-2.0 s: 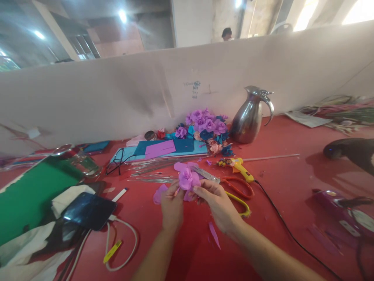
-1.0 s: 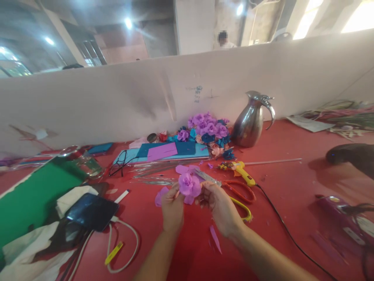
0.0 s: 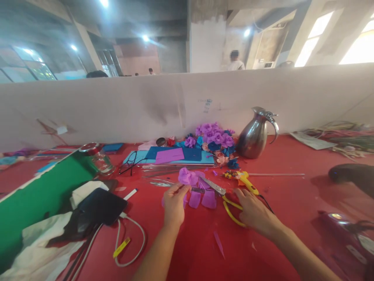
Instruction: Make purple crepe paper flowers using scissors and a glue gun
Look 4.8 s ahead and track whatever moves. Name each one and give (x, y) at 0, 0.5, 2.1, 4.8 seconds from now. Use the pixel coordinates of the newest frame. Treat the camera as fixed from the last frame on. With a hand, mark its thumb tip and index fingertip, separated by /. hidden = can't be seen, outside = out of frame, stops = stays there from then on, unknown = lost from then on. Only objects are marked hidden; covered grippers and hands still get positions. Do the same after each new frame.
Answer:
purple crepe paper flower: (186, 177) (189, 176) (198, 192) (178, 181)
scissors with yellow and red handles: (228, 198) (227, 194) (216, 189) hidden
left hand: (189, 185)/(187, 183) (190, 183)/(191, 179) (202, 198)/(196, 201) (180, 186)/(179, 188)
right hand: (249, 215)/(233, 197) (226, 205)/(222, 189) (206, 203)/(209, 202) unknown

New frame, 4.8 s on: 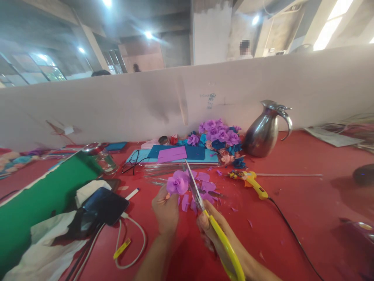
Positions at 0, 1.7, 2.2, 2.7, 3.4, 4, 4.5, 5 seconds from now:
purple crepe paper flower: (178, 183) (167, 176) (167, 176) (178, 181) (194, 189) (201, 187) (203, 190) (206, 189)
scissors with yellow and red handles: hidden (201, 219) (202, 216) (216, 207) (252, 211) stops
left hand: (180, 188)/(179, 189) (175, 181)/(174, 179) (174, 179)/(173, 178) unknown

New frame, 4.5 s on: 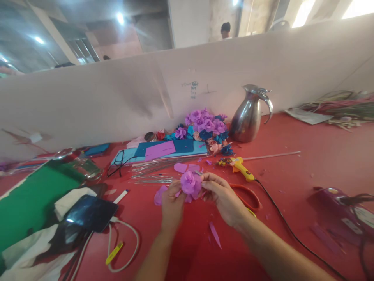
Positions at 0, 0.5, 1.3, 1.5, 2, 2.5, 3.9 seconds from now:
purple crepe paper flower: (191, 183) (194, 181) (196, 184) (194, 186) (187, 186) (186, 188) (177, 174)
left hand: (190, 187)/(194, 188) (191, 186)/(193, 196) (195, 189)/(196, 199) (194, 191)/(195, 203) (188, 187)/(191, 199) (187, 187)/(189, 197) (178, 181)/(180, 179)
right hand: (201, 183)/(201, 185) (203, 180)/(201, 177) (203, 180)/(201, 185) (201, 182)/(199, 189) (208, 172)/(204, 180) (196, 187)/(197, 194) (204, 187)/(200, 188)

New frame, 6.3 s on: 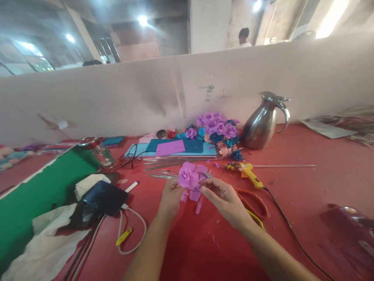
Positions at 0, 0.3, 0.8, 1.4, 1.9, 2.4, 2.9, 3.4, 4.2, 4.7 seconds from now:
purple crepe paper flower: (188, 176) (197, 184) (199, 183) (203, 187) (201, 183) (199, 184) stops
left hand: (193, 183)/(191, 185) (202, 189)/(199, 194) (202, 187)/(202, 190) (206, 192)/(207, 188) (204, 189)/(205, 187) (200, 186)/(204, 185) (198, 186)/(205, 190) (197, 186)/(201, 187) stops
right hand: (202, 188)/(199, 187) (206, 183)/(206, 188) (211, 180)/(211, 183) (213, 181)/(213, 186) (211, 182)/(213, 190) (210, 184)/(211, 191) (211, 184)/(208, 186) (216, 178)/(210, 177) (209, 185)/(210, 186) (213, 185)/(207, 184)

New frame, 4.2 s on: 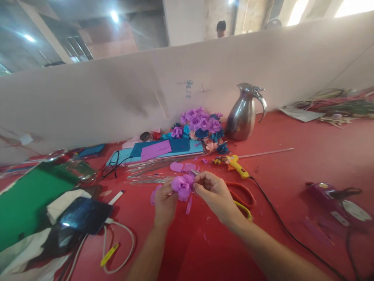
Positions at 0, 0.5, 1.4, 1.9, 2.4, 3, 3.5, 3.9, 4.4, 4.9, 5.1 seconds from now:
purple crepe paper flower: (182, 187) (184, 187) (181, 187) (187, 188) (186, 185) (185, 183) (182, 185) (178, 180) (188, 178) (184, 178) (184, 182)
left hand: (185, 188)/(186, 188) (185, 189)/(186, 190) (182, 187)/(183, 188) (190, 190)/(190, 198) (187, 189)/(190, 189) (187, 187)/(189, 184) (183, 188)/(184, 185) (182, 185)/(182, 181) (188, 188)/(190, 189) (185, 188)/(184, 196) (187, 191)/(185, 190)
right hand: (193, 186)/(195, 186) (197, 185)/(192, 185) (195, 185)/(193, 188) (195, 183)/(193, 187) (199, 182)/(197, 182) (198, 188)/(196, 187) (195, 192)/(194, 195) (192, 192)/(187, 188) (184, 193)/(182, 195) (182, 196)/(184, 201) (183, 196)/(184, 201)

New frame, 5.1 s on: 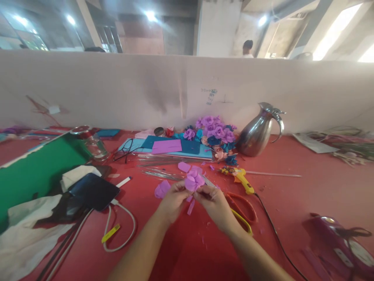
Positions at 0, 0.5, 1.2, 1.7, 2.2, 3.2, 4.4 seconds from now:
purple crepe paper flower: (195, 181) (185, 185) (181, 168) stops
yellow hot glue gun: (240, 176) (240, 176) (248, 164) (217, 176) (211, 179) (211, 180) hidden
left hand: (197, 190)/(194, 188) (191, 187)/(184, 190) (181, 176)/(178, 178) unknown
right hand: (192, 194)/(191, 199) (227, 176)/(225, 176) (245, 171)/(244, 169) (209, 183)/(213, 187) (206, 187)/(206, 183) (207, 189)/(208, 192) unknown

